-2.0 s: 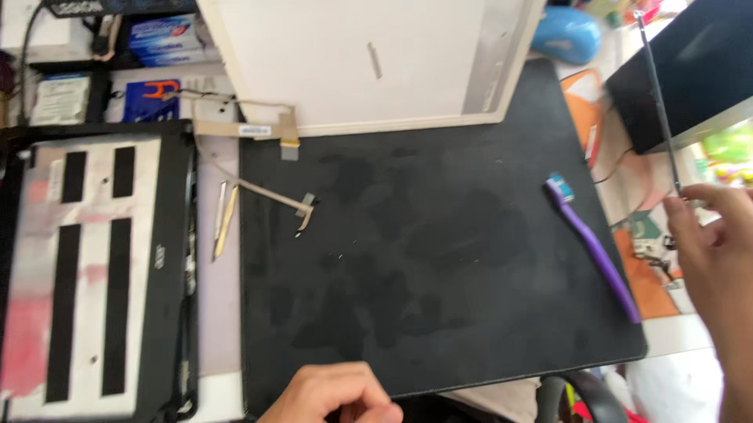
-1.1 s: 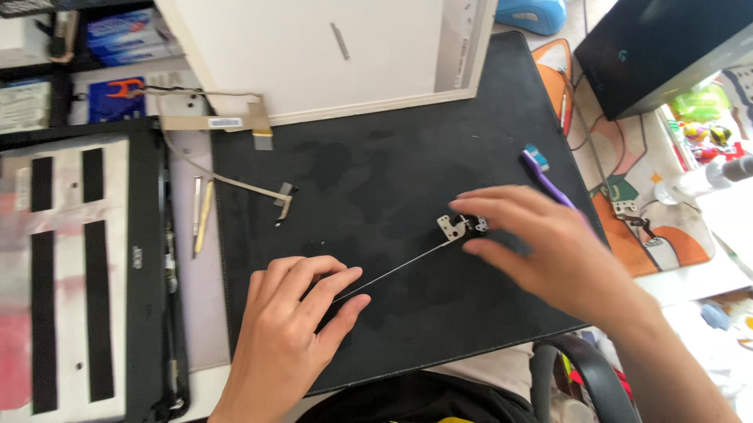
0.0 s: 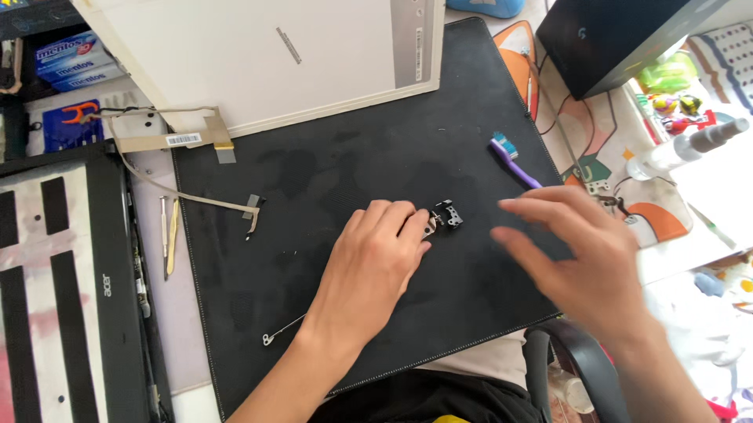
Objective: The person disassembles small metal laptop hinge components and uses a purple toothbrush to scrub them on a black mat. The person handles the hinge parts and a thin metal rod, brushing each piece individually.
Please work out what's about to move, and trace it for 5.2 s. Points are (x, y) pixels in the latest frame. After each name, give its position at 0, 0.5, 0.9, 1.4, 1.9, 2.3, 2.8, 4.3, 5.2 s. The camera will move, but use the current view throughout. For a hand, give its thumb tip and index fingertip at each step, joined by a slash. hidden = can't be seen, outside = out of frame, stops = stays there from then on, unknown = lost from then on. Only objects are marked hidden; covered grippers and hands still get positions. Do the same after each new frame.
metal laptop hinge with long thin rod: (359, 280) (360, 285) (372, 285) (360, 303) (306, 320) (297, 329) (318, 335) (208, 274) (259, 228)
left hand: (420, 243)/(422, 224) (433, 248)/(437, 238) (433, 267)/(440, 269) (421, 285)/(426, 288) (396, 279)/(400, 269) (388, 269)/(397, 268) (407, 303)/(427, 288) (409, 316)/(376, 235) (419, 270)/(403, 244)
right hand: (498, 228)/(506, 208) (470, 234)/(458, 225) (474, 244)/(457, 251) (462, 257)/(441, 264) (470, 270)/(450, 267) (454, 289)/(456, 263) (463, 292)/(452, 300) (467, 263)/(433, 253) (480, 267)/(459, 244)

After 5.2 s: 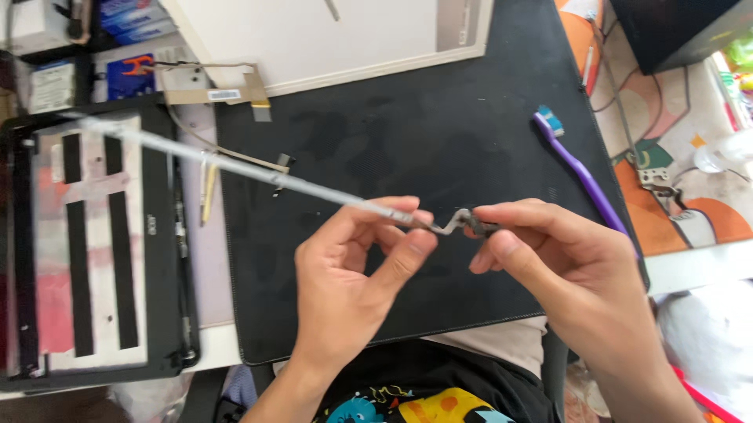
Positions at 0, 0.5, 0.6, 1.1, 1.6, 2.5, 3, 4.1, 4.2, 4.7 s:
metal laptop hinge with long thin rod: (277, 179) (291, 171) (287, 187) (305, 195) (318, 328) (271, 284) (273, 277) (326, 342) (337, 343) (411, 354)
left hand: (429, 236)/(417, 209) (446, 244)/(433, 230) (441, 240)/(434, 223) (426, 238)/(443, 226) (453, 286)/(456, 256) (441, 269)/(451, 256) (435, 262)/(445, 250) (453, 274)/(439, 262) (447, 276)/(438, 268) (457, 324)/(460, 316)
right hand: (496, 241)/(478, 217) (513, 238)/(491, 232) (516, 246)/(503, 228) (515, 252)/(506, 230) (516, 264)/(533, 231) (531, 261)/(523, 248) (520, 258)/(514, 245) (489, 267)/(487, 248) (477, 283)/(484, 248) (484, 284)/(487, 248)

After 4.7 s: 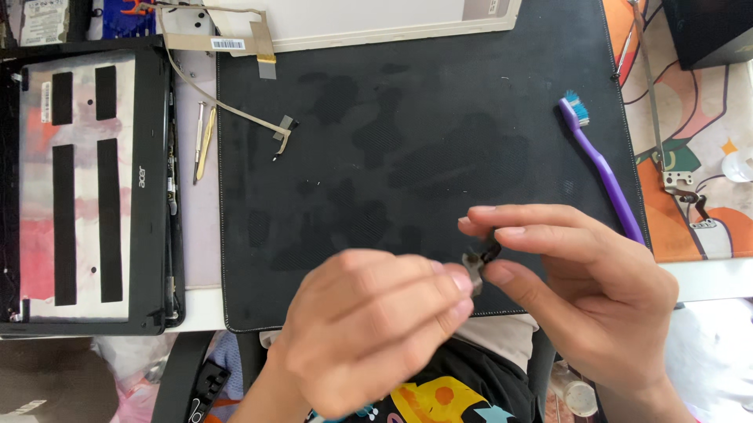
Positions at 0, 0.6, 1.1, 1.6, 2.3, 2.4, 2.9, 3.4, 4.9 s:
metal laptop hinge with long thin rod: (406, 341) (397, 347) (349, 344) (308, 291) (291, 287) (285, 286) (270, 325) (303, 321) (344, 272)
left hand: (462, 314)/(465, 306) (446, 323)/(457, 306) (456, 273)/(439, 270) (444, 265)/(461, 245) (442, 254)/(465, 236) (440, 254)/(462, 235) (448, 274)/(461, 260) (447, 234)/(462, 223) (472, 334)/(460, 221)
right hand: (492, 275)/(500, 236) (486, 275)/(492, 234) (481, 282)/(470, 231) (483, 263)/(467, 213) (459, 282)/(469, 210) (459, 280)/(470, 220) (458, 301)/(484, 248) (465, 244)/(477, 228) (453, 288)/(449, 206)

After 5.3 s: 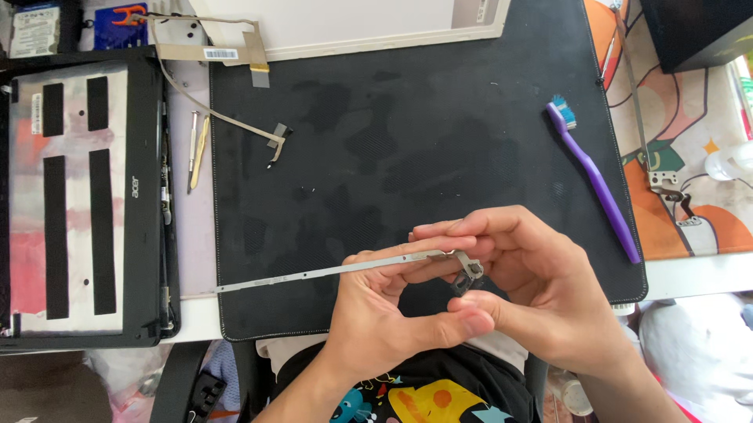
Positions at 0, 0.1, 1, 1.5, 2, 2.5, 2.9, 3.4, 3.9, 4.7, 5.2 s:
metal laptop hinge with long thin rod: (347, 268) (344, 270) (319, 292) (380, 325) (392, 328) (392, 326) (358, 320) (251, 255) (284, 278) (283, 260) (263, 275)
left hand: (486, 318)/(480, 248) (486, 309)/(482, 248) (414, 220)/(433, 201) (436, 249)/(442, 207) (449, 259)/(446, 218) (449, 257)/(446, 217) (433, 255)/(439, 221) (423, 230)/(428, 240) (419, 218)/(426, 207) (395, 203)/(418, 239) (395, 208)/(410, 247)
right hand: (460, 300)/(453, 235) (456, 293)/(460, 236) (420, 262)/(452, 202) (444, 238)/(463, 216) (451, 239)/(462, 208) (462, 242)/(460, 213) (450, 252)/(447, 230) (440, 268)/(423, 257) (430, 249)/(428, 227) (429, 266)/(420, 261) (438, 260)/(442, 260)

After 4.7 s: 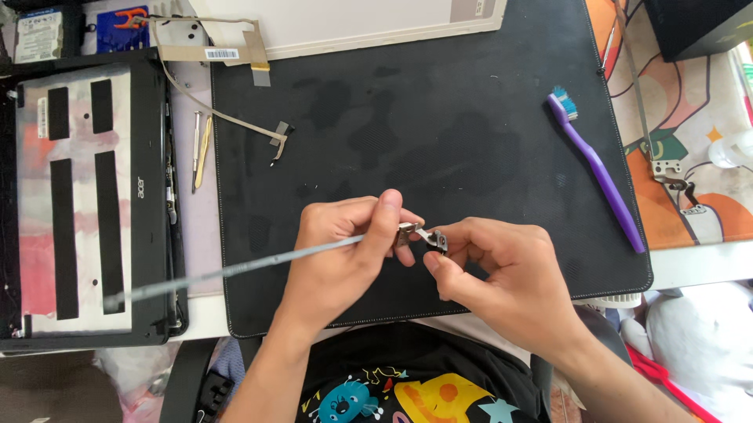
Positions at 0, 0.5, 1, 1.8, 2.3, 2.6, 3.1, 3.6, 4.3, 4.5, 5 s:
metal laptop hinge with long thin rod: (288, 255) (269, 270) (339, 319) (341, 322) (370, 326) (337, 295) (330, 315) (373, 336) (359, 349) (340, 344) (370, 328)
left hand: (398, 195)/(421, 231) (398, 200)/(413, 239) (427, 228)/(427, 208) (437, 277)/(444, 264) (448, 285)/(450, 266) (442, 254)/(439, 202) (401, 275)/(426, 255) (417, 299)/(405, 284) (403, 315)/(395, 287) (392, 293)/(381, 269) (378, 239)/(371, 227)
right hand: (433, 259)/(424, 253) (442, 252)/(446, 252) (466, 212)/(456, 203) (479, 247)/(462, 244) (481, 243)/(465, 247) (487, 214)/(468, 206) (452, 237)/(427, 228) (419, 292)/(405, 252) (405, 279)/(410, 263) (389, 263)/(400, 248) (386, 205)/(383, 200)

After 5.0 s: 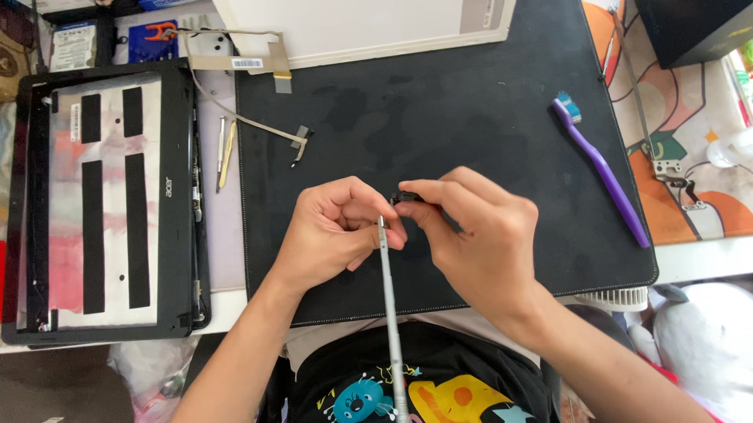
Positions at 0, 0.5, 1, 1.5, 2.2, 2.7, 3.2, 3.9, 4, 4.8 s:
metal laptop hinge with long thin rod: (391, 311) (456, 298) (477, 262) (483, 262) (493, 269) (470, 247) (468, 280) (466, 294) (466, 294) (496, 270)
left hand: (396, 229)/(390, 218) (395, 231)/(380, 228) (403, 223)/(370, 194) (404, 224)/(386, 196) (410, 229)/(388, 210) (406, 228)/(386, 188) (405, 219)/(388, 174) (406, 226)/(400, 181) (405, 227)/(400, 181) (390, 219)/(390, 175)
right hand: (406, 195)/(404, 190) (396, 209)/(382, 200) (394, 248)/(388, 181) (402, 234)/(395, 198) (405, 250)/(407, 207) (417, 242)/(425, 237) (413, 238)/(420, 234) (416, 237)/(435, 247) (416, 237)/(434, 247) (417, 217)/(426, 227)

